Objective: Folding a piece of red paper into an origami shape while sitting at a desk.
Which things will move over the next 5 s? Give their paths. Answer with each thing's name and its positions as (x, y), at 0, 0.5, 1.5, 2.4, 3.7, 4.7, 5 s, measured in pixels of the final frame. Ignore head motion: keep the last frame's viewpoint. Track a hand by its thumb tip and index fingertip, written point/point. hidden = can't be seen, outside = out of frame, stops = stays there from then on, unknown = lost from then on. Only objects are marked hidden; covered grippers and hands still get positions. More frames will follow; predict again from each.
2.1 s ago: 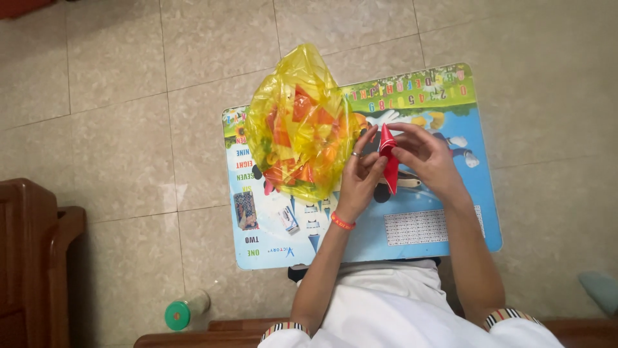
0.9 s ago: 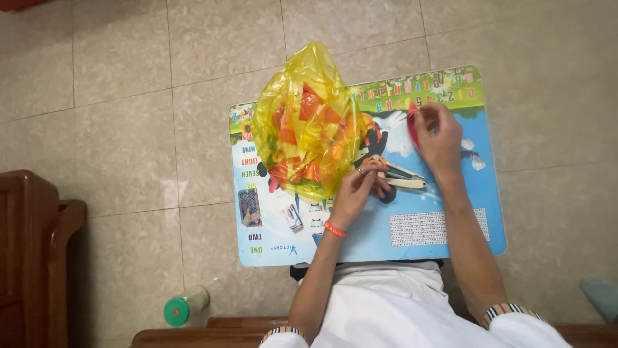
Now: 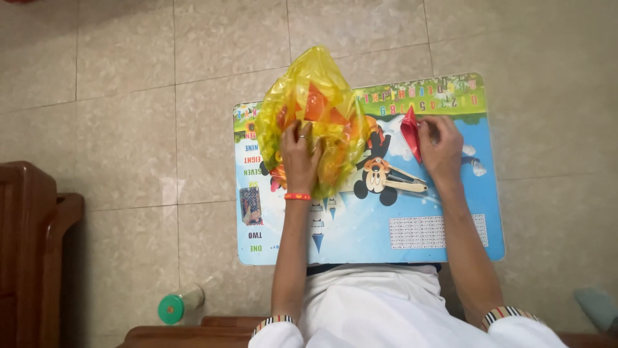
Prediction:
narrow folded red origami piece: (410, 132) (409, 134) (399, 137) (400, 139) (397, 141) (401, 138) (401, 138)
left hand: (316, 139)/(308, 125) (323, 143)/(318, 130) (325, 141)/(303, 108) (325, 148)/(335, 122) (328, 136)/(324, 131) (330, 140)/(324, 135) (333, 140)/(324, 134)
right hand: (423, 123)/(423, 120) (421, 126)/(419, 122) (416, 131)/(415, 129) (416, 136)/(417, 134) (414, 128)/(408, 131) (485, 103)/(492, 94) (488, 99)/(485, 88)

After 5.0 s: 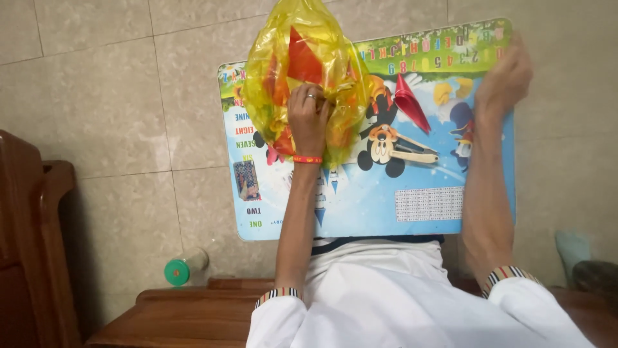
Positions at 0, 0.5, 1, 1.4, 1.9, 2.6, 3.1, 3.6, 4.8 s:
red paper sheet with white back: hidden hidden (327, 90) (335, 81) (341, 83) (340, 92) (349, 91) (347, 86) (344, 77)
left hand: (330, 100)/(319, 93) (328, 97)/(321, 95) (324, 95)/(317, 94) (326, 98)/(322, 97) (337, 101)/(337, 102) (339, 99)/(326, 77) (349, 110)/(334, 74) (340, 110)/(328, 80) (326, 101)/(330, 89)
right hand: (515, 45)/(511, 31) (468, 44)/(487, 8) (341, 114)/(335, 105) (345, 103)/(343, 71) (351, 96)/(350, 66) (353, 93)/(353, 77) (365, 79)/(364, 70) (367, 82)/(362, 63) (369, 87)/(368, 59)

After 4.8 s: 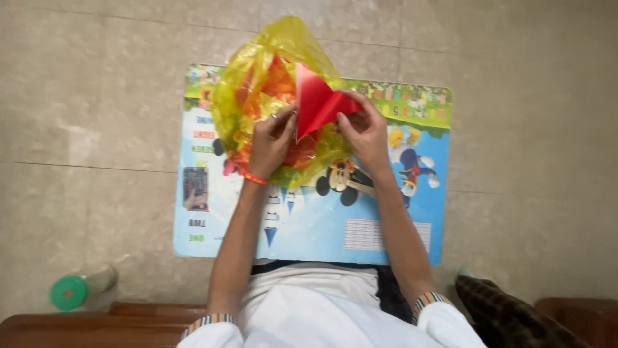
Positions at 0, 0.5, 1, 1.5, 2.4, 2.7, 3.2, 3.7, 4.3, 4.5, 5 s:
red paper sheet with white back: (317, 102) (330, 95) (331, 93) (332, 106) (279, 85) (322, 101) (333, 113) (349, 118) (355, 97) stops
left hand: (295, 120)/(300, 110) (306, 110)/(308, 103) (309, 111)/(309, 106) (314, 119)/(313, 115) (278, 98)/(279, 96) (298, 108)/(296, 95) (318, 124)/(326, 102) (311, 114)/(315, 108) (313, 113)/(316, 106) (313, 114)/(313, 102) (318, 115)/(319, 103)
right hand: (339, 117)/(342, 93) (353, 113)/(365, 82) (347, 109)/(360, 84) (335, 114)/(353, 84) (347, 110)/(351, 98) (361, 108)/(354, 87) (349, 112)/(347, 101) (367, 107)/(363, 97) (363, 116)/(364, 106) (361, 119)/(361, 108) (362, 110)/(363, 99)

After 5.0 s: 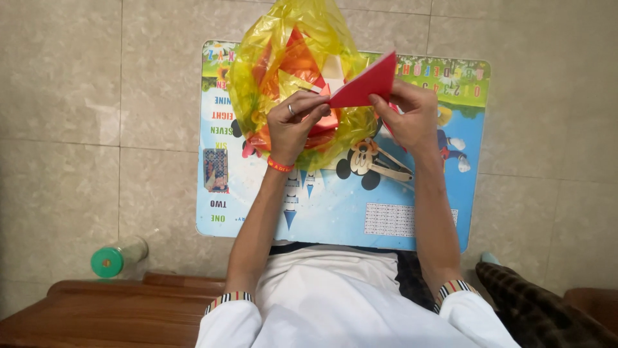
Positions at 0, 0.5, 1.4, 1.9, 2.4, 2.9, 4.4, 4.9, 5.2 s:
red paper sheet with white back: (368, 86) (364, 82) (353, 96) (353, 87) (346, 77) (349, 88) (336, 93) (339, 105) (338, 100)
left hand: (325, 107)/(326, 95) (324, 108)/(327, 95) (325, 109)/(326, 94) (326, 112)/(327, 97) (315, 102)/(314, 89) (318, 107)/(316, 90) (318, 105)/(316, 88) (323, 112)/(323, 94) (321, 108)/(320, 93)
right hand: (372, 99)/(372, 88) (375, 95)/(391, 55) (365, 96)/(366, 85) (366, 96)/(374, 68) (361, 97)/(358, 80) (366, 97)/(360, 96) (356, 112)/(351, 102) (356, 125)/(344, 116) (357, 119)/(348, 112)

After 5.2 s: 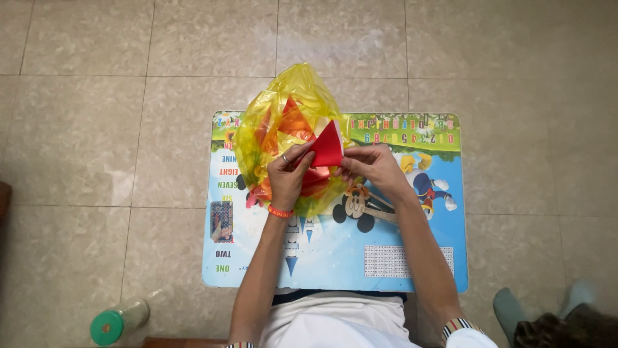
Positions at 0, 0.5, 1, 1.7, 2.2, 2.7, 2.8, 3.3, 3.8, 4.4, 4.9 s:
red paper sheet with white back: (327, 147) (330, 150) (333, 149) (336, 152) (337, 154) (338, 153) (336, 156) (336, 156) (334, 155) stops
left hand: (313, 154)/(312, 142) (317, 158)/(315, 141) (321, 158)/(318, 142) (320, 158)/(320, 143) (321, 159)/(321, 146) (323, 158)/(322, 145) (324, 158)/(322, 144) (323, 157)/(325, 144) (320, 158)/(323, 144) (331, 164)/(324, 135) (335, 170)/(335, 157)
right hand: (344, 161)/(337, 157) (344, 160)/(337, 160) (350, 149)/(344, 148) (350, 144)/(348, 140) (351, 145)/(350, 139) (351, 142)/(350, 138) (349, 142)/(348, 138) (347, 143)/(347, 139) (346, 143)/(345, 139) (346, 146)/(345, 142) (342, 153)/(343, 146)

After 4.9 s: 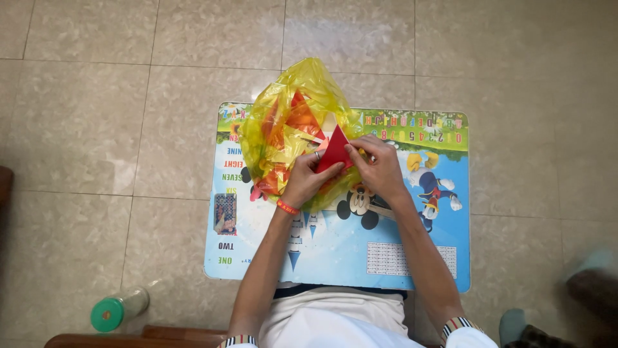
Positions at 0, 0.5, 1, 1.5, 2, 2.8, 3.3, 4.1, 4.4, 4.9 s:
red paper sheet with white back: (335, 151) (332, 153) (324, 148) (341, 134) (346, 130) (342, 122) (340, 121) (339, 128) (334, 129) (342, 128)
left hand: (340, 166)/(340, 154) (342, 168)/(340, 164) (333, 158)/(334, 157) (332, 156)/(336, 159) (337, 167)/(339, 168) (333, 161)/(339, 164) (336, 161)/(342, 162) (345, 170)/(343, 173) (342, 165)/(348, 167) (341, 163)/(349, 171)
right hand: (347, 149)/(349, 142) (346, 149)/(348, 142) (341, 156)/(346, 153) (359, 141)/(358, 145) (365, 136)/(362, 139) (352, 147)/(348, 146) (350, 147)/(349, 146) (353, 149)/(351, 147) (348, 153)/(346, 153) (346, 157)/(343, 155)

